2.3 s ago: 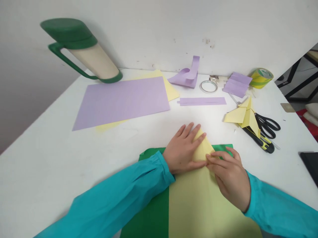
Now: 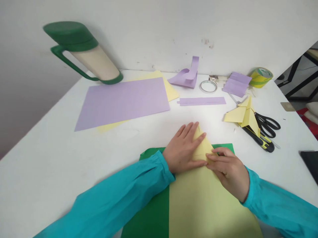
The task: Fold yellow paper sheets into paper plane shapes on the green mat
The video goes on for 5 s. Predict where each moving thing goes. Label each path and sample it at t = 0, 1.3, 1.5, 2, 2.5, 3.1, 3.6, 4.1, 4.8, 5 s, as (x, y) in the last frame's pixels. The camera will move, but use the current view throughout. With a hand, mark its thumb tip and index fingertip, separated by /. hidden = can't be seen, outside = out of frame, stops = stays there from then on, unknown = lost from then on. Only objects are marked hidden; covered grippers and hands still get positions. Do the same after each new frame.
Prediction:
right hand: (210, 164)/(205, 168) (210, 164)/(205, 168) (210, 164)/(206, 168) (210, 164)/(205, 168) (211, 164)/(205, 167) (210, 164)/(204, 167) (211, 162)/(204, 166) (208, 157)/(204, 153) stops

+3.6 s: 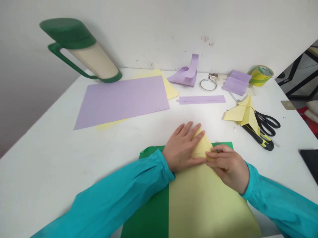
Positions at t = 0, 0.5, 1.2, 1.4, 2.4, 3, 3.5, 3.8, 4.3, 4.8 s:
right hand: (210, 160)/(204, 164) (208, 155)/(204, 152) (207, 155)/(202, 152) (207, 156)/(202, 152) (206, 155)/(203, 144) (207, 155)/(203, 145) (219, 160)/(212, 158) (224, 168)/(219, 167) (243, 181)/(239, 185) (252, 205)/(258, 204)

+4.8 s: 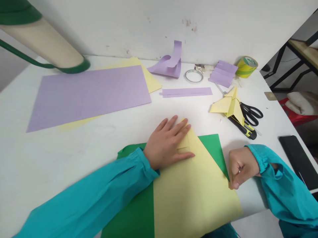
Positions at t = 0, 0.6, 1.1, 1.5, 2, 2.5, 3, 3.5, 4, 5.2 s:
large yellow paper sheet with pointed fold: (188, 178) (188, 177) (188, 178) (188, 179) (187, 172) (186, 171) (182, 162) (183, 160) stops
left hand: (194, 154)/(190, 125) (194, 155)/(190, 126) (194, 155)/(190, 125) (194, 155)/(190, 125) (189, 147)/(187, 119) (190, 145)/(186, 119) (190, 135)/(186, 113) (190, 131)/(185, 111) (190, 132)/(187, 113) (189, 133)/(183, 111)
right hand: (235, 192)/(241, 190) (194, 145)/(191, 127) (192, 147)/(190, 131) (196, 151)/(198, 145) (192, 144)/(193, 138) (193, 144)/(192, 139) (190, 133)/(191, 133) (189, 134)/(186, 126) (188, 135)/(186, 125) (187, 124)/(186, 115)

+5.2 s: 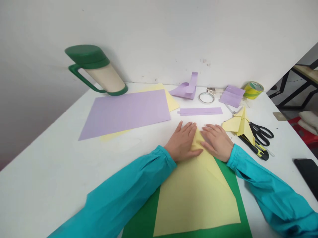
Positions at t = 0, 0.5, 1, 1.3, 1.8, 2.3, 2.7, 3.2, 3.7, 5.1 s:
right hand: (201, 140)/(200, 132) (196, 127)/(194, 123) (196, 129)/(195, 124) (198, 132)/(196, 127) (201, 140)/(200, 135) (208, 150)/(204, 144) (210, 152)/(205, 146) (212, 157)/(207, 151) (215, 163)/(210, 156) (230, 183)/(221, 179)

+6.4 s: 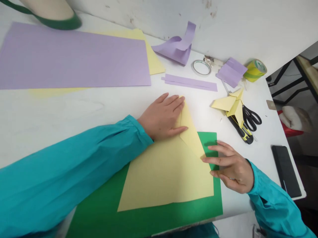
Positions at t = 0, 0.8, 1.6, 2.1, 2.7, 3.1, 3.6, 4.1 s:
right hand: (219, 176)/(212, 179) (205, 122)/(195, 122) (188, 105)/(183, 100) (195, 116)/(188, 112) (204, 135)/(195, 132) (208, 144)/(198, 140) (212, 148)/(200, 149) (213, 153)/(203, 155)

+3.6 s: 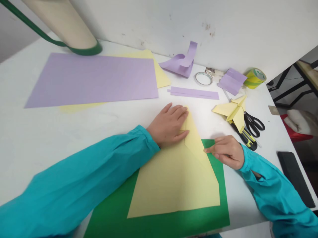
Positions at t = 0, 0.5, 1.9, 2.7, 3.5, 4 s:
large yellow paper sheet with pointed fold: (179, 161) (179, 161) (178, 161) (179, 141) (177, 139) (180, 142)
left hand: (187, 130)/(190, 114) (187, 130)/(189, 114) (187, 131)/(188, 114) (190, 119)/(188, 99) (188, 118)/(186, 98) (190, 120)/(187, 100)
right hand: (216, 154)/(205, 155) (217, 160)/(208, 162) (219, 175)/(218, 180) (217, 154)/(210, 157) (220, 160)/(210, 162) unknown

